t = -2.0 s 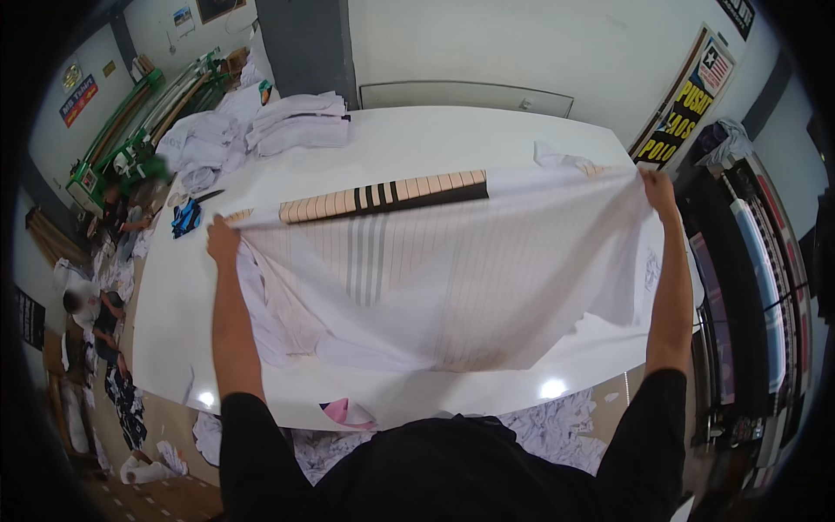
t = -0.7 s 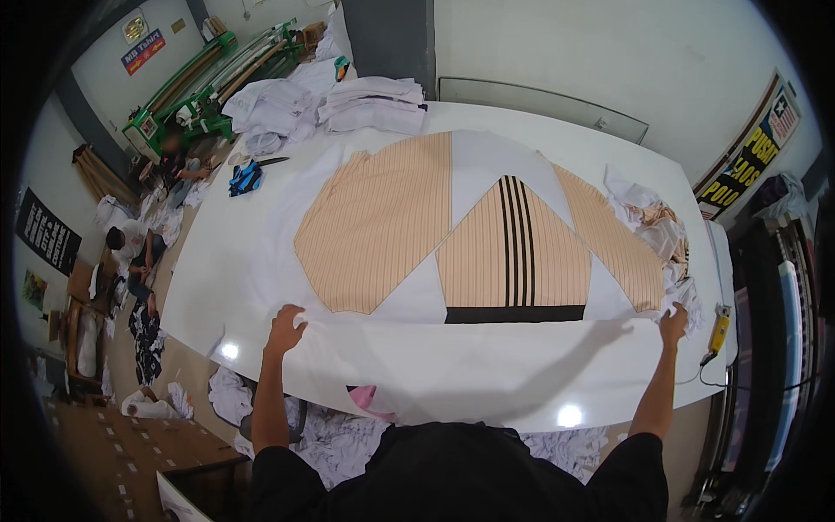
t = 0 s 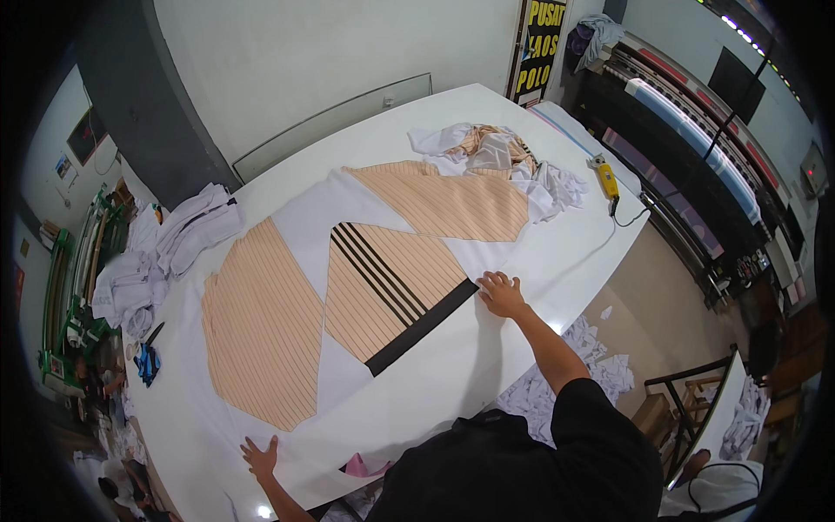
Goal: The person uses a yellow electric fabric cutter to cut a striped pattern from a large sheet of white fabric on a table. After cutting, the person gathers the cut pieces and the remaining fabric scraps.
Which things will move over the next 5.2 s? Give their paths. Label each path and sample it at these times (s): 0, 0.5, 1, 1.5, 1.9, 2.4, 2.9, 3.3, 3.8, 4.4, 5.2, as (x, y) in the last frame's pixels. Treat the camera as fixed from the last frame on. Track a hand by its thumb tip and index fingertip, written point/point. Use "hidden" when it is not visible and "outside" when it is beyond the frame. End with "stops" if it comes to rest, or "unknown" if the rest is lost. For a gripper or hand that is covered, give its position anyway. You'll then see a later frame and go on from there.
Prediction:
yellow electric fabric cutter: (605, 177) (605, 177) (602, 177) (604, 183) (605, 215) (597, 235) (404, 332) (411, 346) (431, 417) (421, 461) (366, 405)
large white fabric sheet with striped patterns: (365, 284) (390, 281) (418, 228) (418, 228) (374, 277) (341, 303) (334, 319) (352, 332) (370, 332) stops
left hand: (276, 441)/(244, 439) (292, 467)/(262, 465) (394, 479)/(363, 472) (370, 437)/(338, 445) (402, 386)/(360, 397) (283, 418)/(253, 424) (236, 437)/(220, 436) (276, 466)/(244, 457) (298, 486)/(256, 475) (317, 494)/(271, 466) (318, 494)/(272, 467)
right hand: (483, 296)/(480, 281) (502, 296)/(503, 289) (598, 194)/(608, 190) (592, 185)/(597, 187) (607, 215)/(605, 224) (603, 246)/(591, 245) (419, 350)/(428, 334) (424, 358)/(435, 346) (449, 437)/(464, 413) (441, 478)/(455, 456) (387, 421)/(404, 406)

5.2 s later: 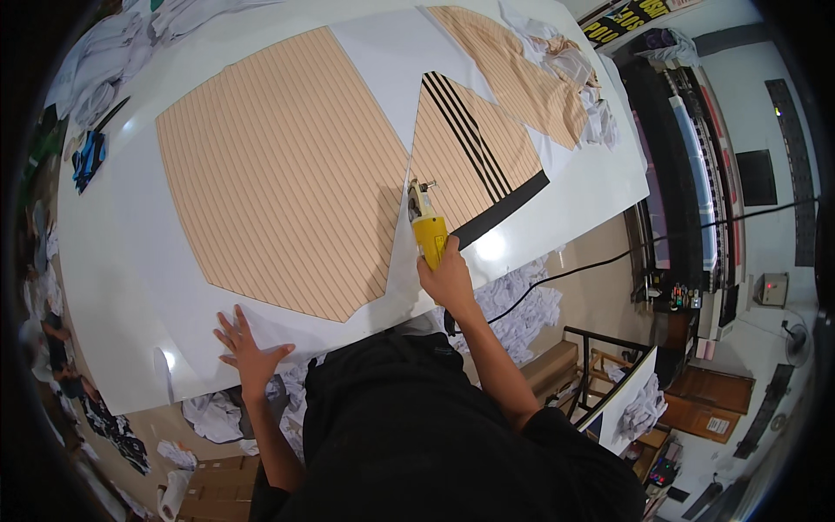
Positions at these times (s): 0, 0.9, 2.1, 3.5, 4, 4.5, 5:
yellow electric fabric cutter: (428, 231) (428, 187) (423, 149) (350, 38) (418, 40) (578, 118) (557, 141)
peach pinstriped fabric panel: hidden hidden hidden hidden (282, 172) (388, 130) (287, 126)
right hand: (423, 260)/(445, 246) (418, 208)/(442, 201) (429, 174)/(443, 155) (349, 51)/(367, 38) (417, 49)/(427, 43) (579, 125)/(579, 121) (561, 155)/(559, 146)

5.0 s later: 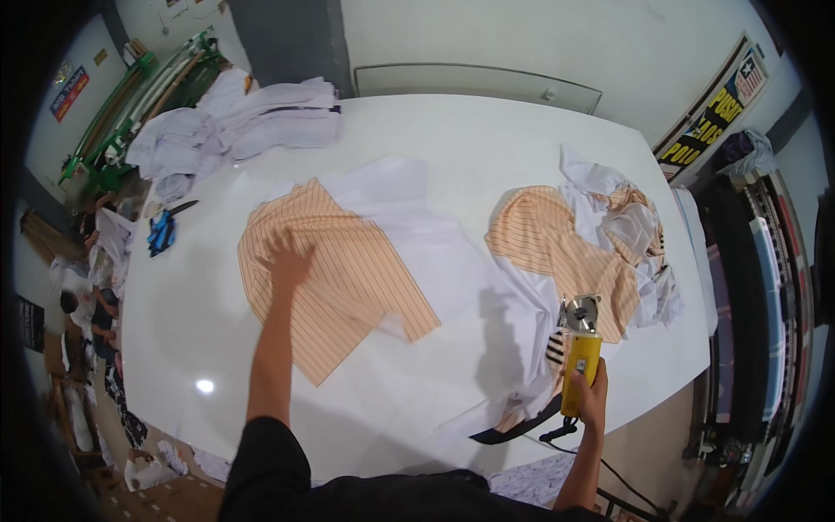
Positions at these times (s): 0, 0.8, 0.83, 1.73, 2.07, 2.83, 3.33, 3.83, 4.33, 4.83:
yellow electric fabric cutter: (581, 355) (431, 454) (428, 459) (386, 485) (384, 482) (374, 431) (365, 371) (361, 308) (367, 280) (365, 279)
peach pinstriped fabric panel: (333, 277) (278, 338) (281, 346) stops
left hand: (331, 252)/(304, 230) (323, 433)/(307, 381) (328, 437)/(315, 385) (332, 450)/(322, 393) (333, 450)/(323, 394) (334, 451)/(323, 396) (335, 451)/(323, 398) (334, 452)/(324, 399) (345, 441)/(313, 391) (340, 445)/(309, 391)
right hand: (577, 375)/(584, 359) (424, 478)/(449, 458) (421, 483)/(446, 463) (378, 506)/(402, 495) (376, 502)/(399, 493) (369, 454)/(390, 445) (363, 396)/(384, 386) (355, 330)/(379, 317) (370, 302)/(387, 281) (379, 301)/(389, 279)

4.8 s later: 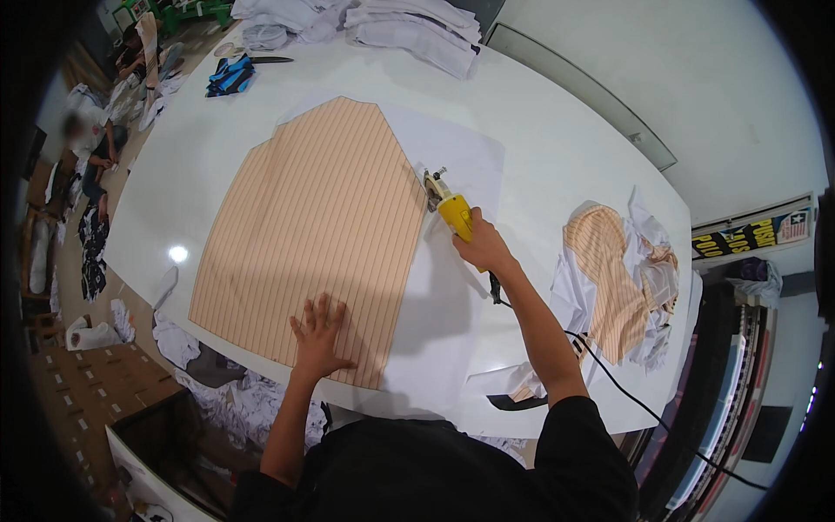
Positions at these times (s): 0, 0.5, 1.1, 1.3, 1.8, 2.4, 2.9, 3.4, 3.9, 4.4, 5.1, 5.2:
yellow electric fabric cutter: (453, 211) (439, 186) (416, 142) (411, 131) (398, 110) (475, 193) (452, 320) (440, 287) (434, 280) (423, 259) (441, 281) (446, 300)
peach pinstriped fabric panel: (316, 245) (316, 245) (316, 245) (316, 245) (316, 245) (290, 265) (291, 285) (288, 287) (288, 287) (288, 287) (280, 308) (278, 310)
left hand: (353, 371)/(342, 304) (354, 372)/(342, 305) (357, 372)/(342, 308) (358, 373)/(343, 308) (360, 375)/(344, 310) (324, 314)/(294, 283) (325, 373)/(302, 308) (325, 376)/(303, 311) unknown
right hand: (460, 238)/(474, 221) (444, 211)/(458, 196) (420, 164)/(437, 147) (414, 152)/(432, 135) (398, 130)/(417, 113) (470, 213)/(488, 199) (457, 344)/(473, 317) (446, 316)/(462, 294) (438, 307)/(455, 284) (424, 286)/(444, 270) (446, 307)/(461, 281) (453, 324)/(466, 296)

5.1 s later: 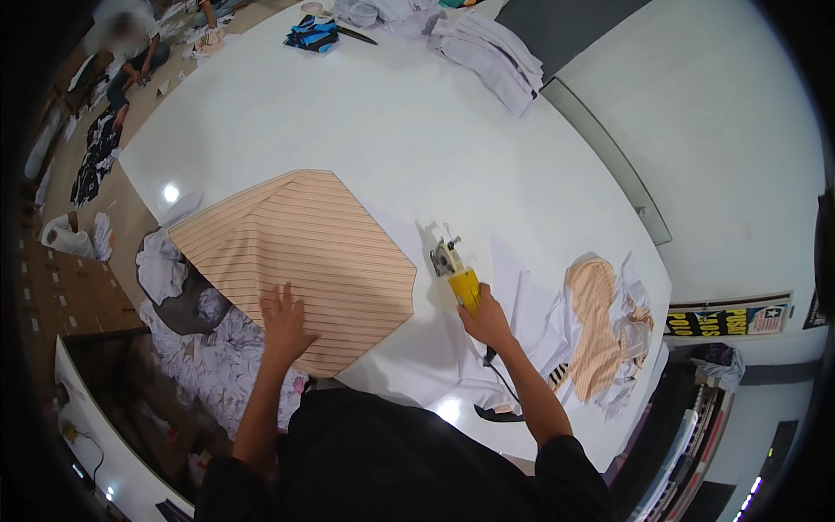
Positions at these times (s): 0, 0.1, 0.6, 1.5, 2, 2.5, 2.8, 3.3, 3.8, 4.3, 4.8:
yellow electric fabric cutter: (462, 283) (461, 301) (449, 289) (416, 246) (391, 216) (368, 186) (420, 207) (576, 343) (576, 432) (565, 449) (563, 445)
peach pinstriped fabric panel: (300, 266) (299, 267) (299, 267) (299, 267) (299, 267) (299, 267) (296, 262) (282, 133) (270, 108) stops
white fabric offcut: (519, 326) (519, 326) (519, 326) (519, 326) (519, 326) (519, 326) (519, 326) (519, 326) (492, 331) (479, 348) (434, 407)
left hand: (320, 343)/(306, 290) (345, 334)/(322, 280) (358, 339)/(332, 280) (360, 338)/(334, 280) unknown
right hand: (461, 307)/(478, 288) (463, 324)/(479, 303) (456, 314)/(468, 290) (426, 273)/(438, 251) (402, 243)/(413, 220) (375, 211)/(390, 190) (416, 226)/(430, 215) (566, 345)/(570, 340) (571, 432)/(571, 432) (562, 450)/(558, 450) (560, 448)/(557, 449)

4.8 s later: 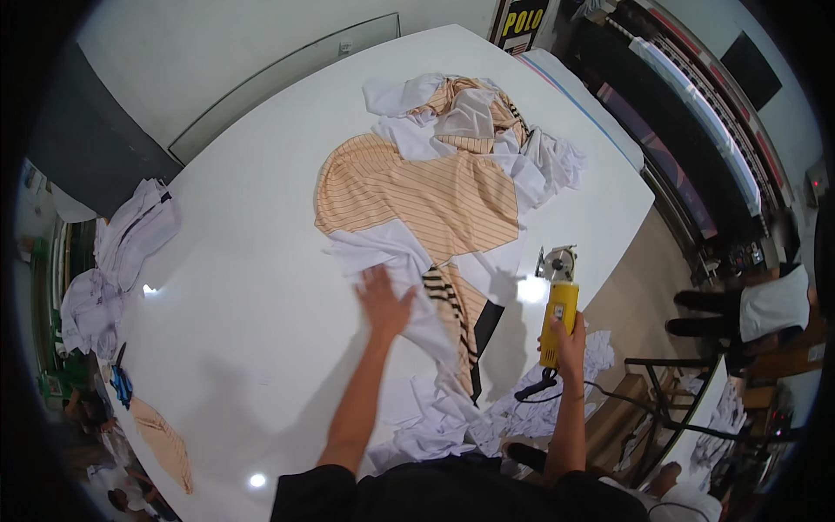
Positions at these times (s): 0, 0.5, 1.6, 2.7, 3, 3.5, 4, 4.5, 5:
yellow electric fabric cutter: (560, 309) (506, 292) (445, 423) (474, 440) (443, 464) (429, 474) (408, 461) (381, 450) (349, 436)
large white fabric sheet with striped patterns: (420, 232) (294, 268) (305, 351) stops
left hand: (411, 291)/(380, 267) (234, 340)/(208, 334) (357, 452)/(345, 426) (413, 486)/(413, 467) (372, 490)/(370, 479) (303, 475)/(259, 455) unknown
right hand: (557, 320)/(562, 315) (503, 302)/(510, 293) (440, 436)/(455, 420) (466, 457)/(483, 440) (446, 487)/(462, 466) (440, 494)/(447, 470) (420, 481)/(425, 458) (397, 470)/(397, 444) (366, 456)/(365, 430)

